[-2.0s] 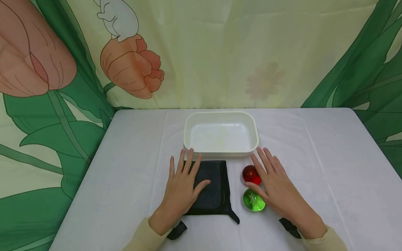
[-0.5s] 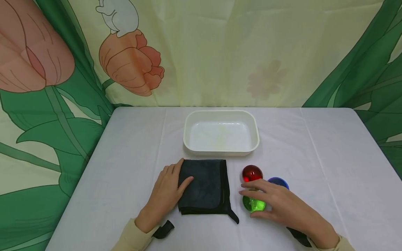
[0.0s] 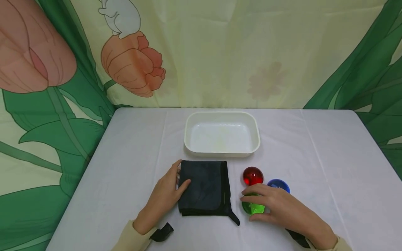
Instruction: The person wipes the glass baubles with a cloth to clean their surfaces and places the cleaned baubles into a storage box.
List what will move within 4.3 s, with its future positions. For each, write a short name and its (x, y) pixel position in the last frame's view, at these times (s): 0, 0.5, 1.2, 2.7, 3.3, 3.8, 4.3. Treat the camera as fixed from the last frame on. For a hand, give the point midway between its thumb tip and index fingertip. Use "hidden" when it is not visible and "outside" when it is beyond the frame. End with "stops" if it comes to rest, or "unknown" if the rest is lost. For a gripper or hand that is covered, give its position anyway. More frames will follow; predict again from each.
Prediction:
dark grey cleaning cloth: (205, 188) (204, 188) (202, 189) (200, 182) (207, 178) (211, 177) (216, 172)
green glass bauble: (253, 203) (252, 204) (249, 200) (235, 180) (229, 172) (226, 169) (229, 165)
left hand: (187, 171) (186, 174) (185, 174) (190, 166) (199, 160) (207, 158) (215, 167)
right hand: (247, 213) (249, 211) (246, 207) (231, 184) (226, 175) (222, 171) (225, 167)

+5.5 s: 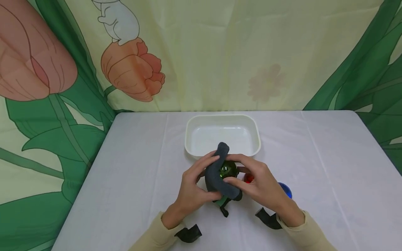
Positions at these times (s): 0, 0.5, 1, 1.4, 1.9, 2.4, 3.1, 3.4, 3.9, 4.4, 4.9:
green glass bauble: (229, 170) (222, 169) stops
left hand: (224, 175) (218, 173) (219, 171) (216, 170) (215, 170) (217, 171) stops

